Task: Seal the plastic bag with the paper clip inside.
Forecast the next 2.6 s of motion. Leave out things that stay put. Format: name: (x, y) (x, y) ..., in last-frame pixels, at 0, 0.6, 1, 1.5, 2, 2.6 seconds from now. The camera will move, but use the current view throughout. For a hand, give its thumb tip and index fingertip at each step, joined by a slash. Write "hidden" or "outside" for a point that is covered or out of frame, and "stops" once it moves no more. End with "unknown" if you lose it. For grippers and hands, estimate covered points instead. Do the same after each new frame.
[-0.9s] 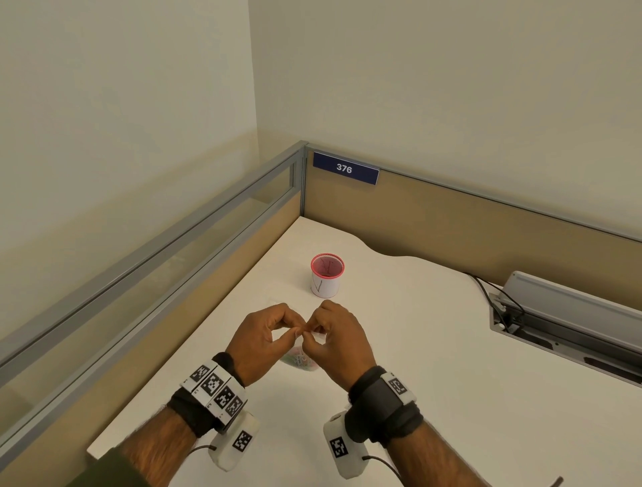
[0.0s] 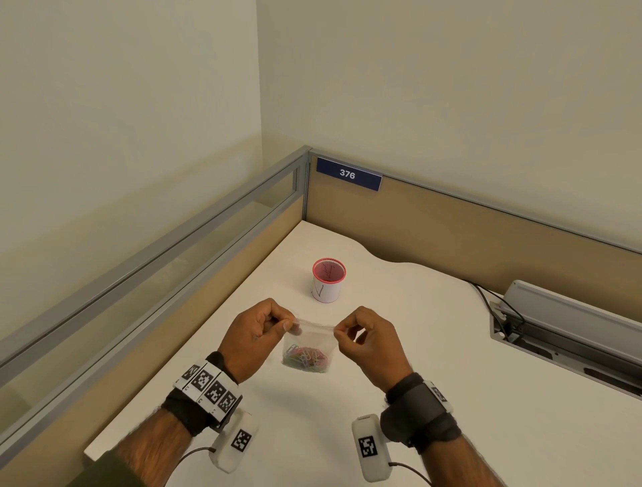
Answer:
small clear plastic bag of colorful paper clips: (309, 347) (299, 342) (310, 336) (310, 361) (305, 358) (293, 353)
left hand: (287, 321)/(287, 323) (282, 317)/(284, 319) (286, 322)/(283, 314) (312, 340)/(311, 338) (291, 341)/(287, 340) (287, 331)/(296, 342)
right hand: (337, 333)/(340, 335) (334, 332)/(332, 328) (338, 324)/(334, 322) (324, 337)/(322, 338) (322, 341)/(320, 342) (326, 358)/(321, 357)

